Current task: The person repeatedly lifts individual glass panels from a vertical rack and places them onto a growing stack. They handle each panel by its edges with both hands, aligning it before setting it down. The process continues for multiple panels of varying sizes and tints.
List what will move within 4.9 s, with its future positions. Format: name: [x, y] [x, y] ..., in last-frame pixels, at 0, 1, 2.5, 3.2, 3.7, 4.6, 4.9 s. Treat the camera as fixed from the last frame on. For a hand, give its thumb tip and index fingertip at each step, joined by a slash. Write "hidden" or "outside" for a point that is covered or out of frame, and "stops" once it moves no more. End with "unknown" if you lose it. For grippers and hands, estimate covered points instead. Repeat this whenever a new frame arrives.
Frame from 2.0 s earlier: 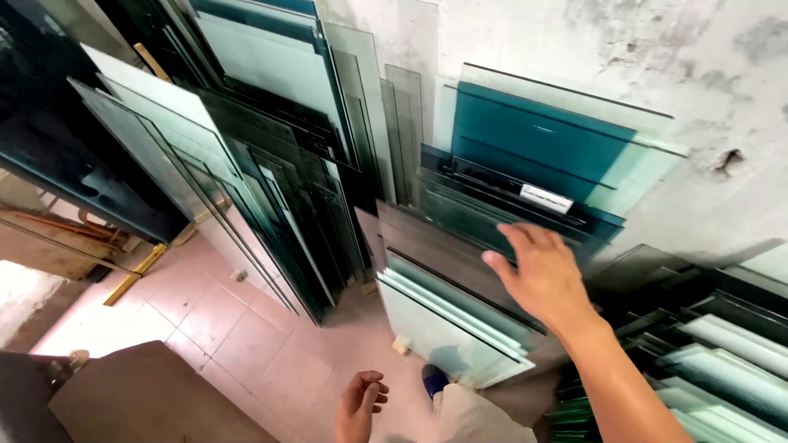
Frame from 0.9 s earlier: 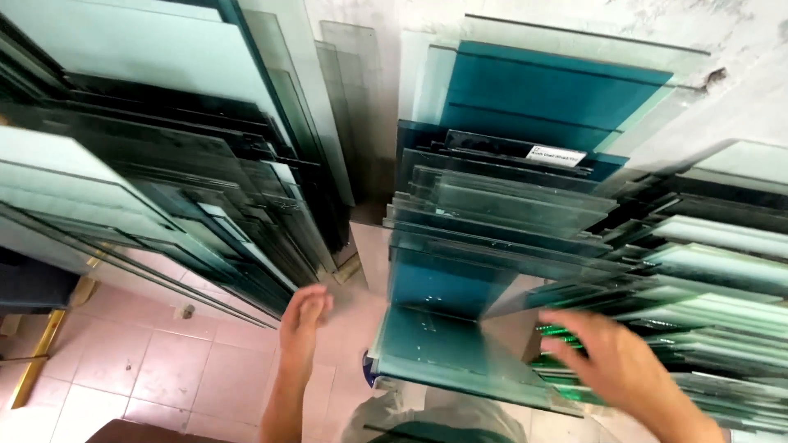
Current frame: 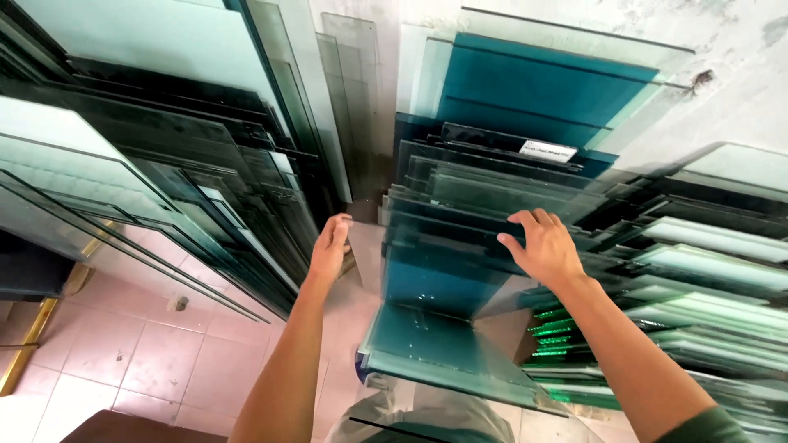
brown tinted glass sheet: [431, 271] [425, 325] [424, 321] [429, 331] [433, 323] [432, 301] [432, 301]
bunch of dark tinted glass panels: [480, 246] [444, 287] [470, 318] stops
bunch of clear glass panels: [499, 203] [499, 203] [465, 213] [471, 273] stops
bunch of grey-green glass panels: [505, 178] [505, 178] [505, 178] [505, 178] [505, 178] [485, 191] [488, 192]
left hand: [343, 220]/[351, 218] [316, 304]/[325, 302] [313, 307]/[318, 295] [312, 314]/[316, 301] [313, 310]/[319, 300] [320, 268]/[324, 248] [407, 171]/[414, 151]
right hand: [504, 238]/[515, 222] [500, 278]/[506, 282] [484, 221]/[505, 202] [489, 195]/[502, 161] [477, 253]/[490, 252] [460, 195]/[475, 171] [461, 199]/[476, 173]

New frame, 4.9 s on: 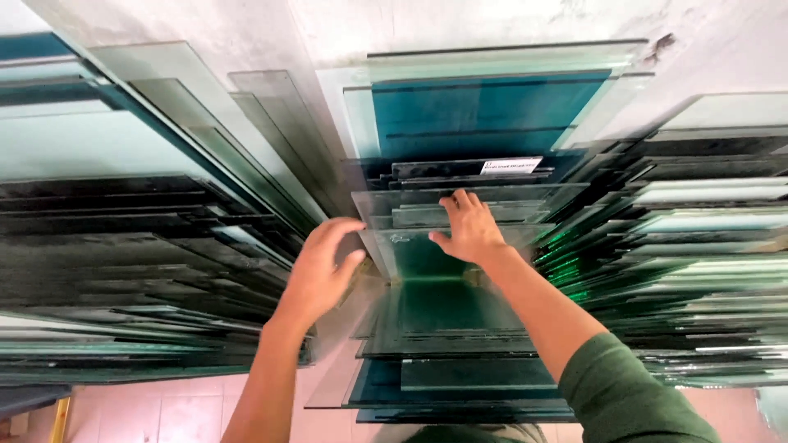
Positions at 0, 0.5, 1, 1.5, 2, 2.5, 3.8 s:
bunch of grey-green glass panels: [462, 221] [461, 225] [462, 230] [472, 284] [471, 264] [480, 269] hidden
blue tinted glass panel: [480, 121] [480, 121] [480, 121] [480, 121] [480, 121] [480, 121] [454, 247]
large thick clear glass panel: [499, 80] [499, 80] [499, 80] [503, 78] [501, 79] [500, 83] [469, 128]
left hand: [360, 253]/[363, 227] [415, 215]/[409, 177] [403, 223]/[398, 186] [395, 278]/[395, 282] [366, 275]/[372, 271] [407, 285]/[407, 280] [351, 93]/[355, 85]
right hand: [435, 237]/[444, 204] [437, 265]/[447, 232] [455, 252]/[445, 237] [494, 81]/[502, 39] [490, 70]/[496, 44] [491, 72]/[497, 45] [494, 247]/[514, 239]

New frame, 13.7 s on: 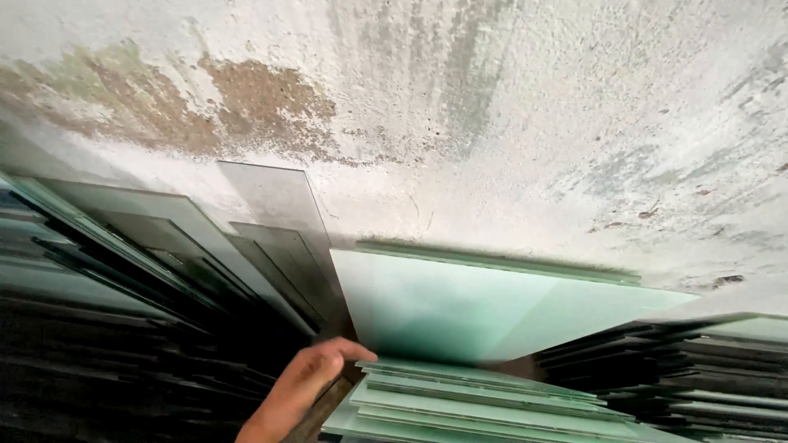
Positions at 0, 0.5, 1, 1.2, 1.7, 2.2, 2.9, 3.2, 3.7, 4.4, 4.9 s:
small frosted glass panels: [474, 375] [443, 416] outside outside outside outside outside [433, 422] outside outside outside
wide frosted glass panel: [486, 394] [486, 394] [486, 394] [486, 394] [486, 394] [491, 431] [480, 409] [492, 405] outside stops
left hand: [342, 351]/[375, 363] [349, 384]/[371, 381] [342, 407]/[365, 410] outside/[364, 423] outside/[361, 441] [354, 441]/[362, 435] [356, 383]/[367, 379] [359, 358]/[366, 359] [360, 356]/[371, 381] [406, 433]/[404, 427] [412, 397]/[401, 372]

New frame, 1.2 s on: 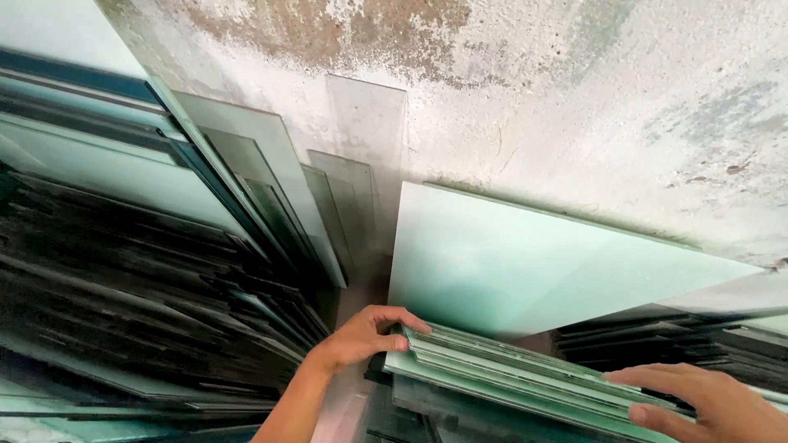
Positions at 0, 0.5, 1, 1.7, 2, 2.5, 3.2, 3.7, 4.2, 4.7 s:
small frosted glass panels: [523, 354] [521, 389] [502, 375] [496, 339] [504, 325] [504, 346] [520, 363] [516, 345] [509, 303] [545, 294]
wide frosted glass panel: [529, 369] [529, 369] [528, 372] [524, 347] [540, 340] [543, 377] [543, 377] [543, 377] [543, 377] [522, 378]
left hand: [412, 342]/[425, 333] [413, 353]/[421, 348] [415, 346]/[423, 342] [418, 301]/[426, 301] [422, 280]/[427, 284] [428, 274]/[433, 301] [464, 346]/[457, 345] [477, 312]/[457, 300] [452, 248]/[454, 246] [415, 350]/[432, 348]
right hand: [626, 405]/[603, 379] [627, 386]/[612, 384] [583, 388]/[568, 386] [575, 349]/[561, 333] [571, 356]/[545, 303] [579, 360]/[549, 338] [560, 373]/[554, 365] [568, 336]/[562, 335] [572, 305]/[572, 279] [564, 398]/[538, 385]

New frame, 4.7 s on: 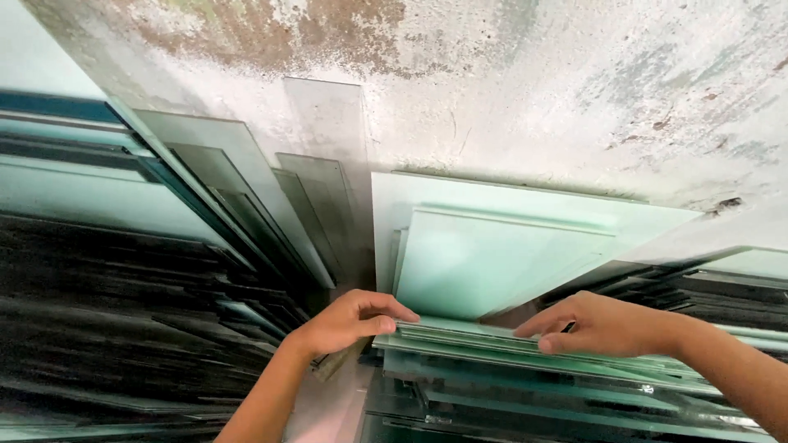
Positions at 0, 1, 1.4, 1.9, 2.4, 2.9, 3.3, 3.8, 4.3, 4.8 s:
wide frosted glass panel: [499, 335] [481, 307] [490, 294] [498, 290] [561, 287] stops
medium frosted glass panel: [499, 349] [499, 349] [499, 349] [499, 349] [499, 349] [509, 332] [505, 333] [480, 293] [477, 297] [478, 285]
left hand: [399, 323]/[416, 321] [398, 270]/[410, 277] [420, 264]/[399, 264] [425, 253]/[408, 256] [402, 234]/[393, 221] [465, 360]/[461, 348] [460, 350]/[461, 345] [418, 230]/[427, 244] [396, 279]/[398, 275] [396, 263]/[398, 262]
right hand: [536, 345]/[514, 340] [533, 328]/[525, 284] [564, 285]/[563, 275] [567, 275]/[563, 260] [572, 262]/[574, 238] [605, 376]/[585, 368] [595, 367]/[582, 357] [593, 285]/[589, 278] [593, 293]/[588, 285] [591, 275]/[588, 269]

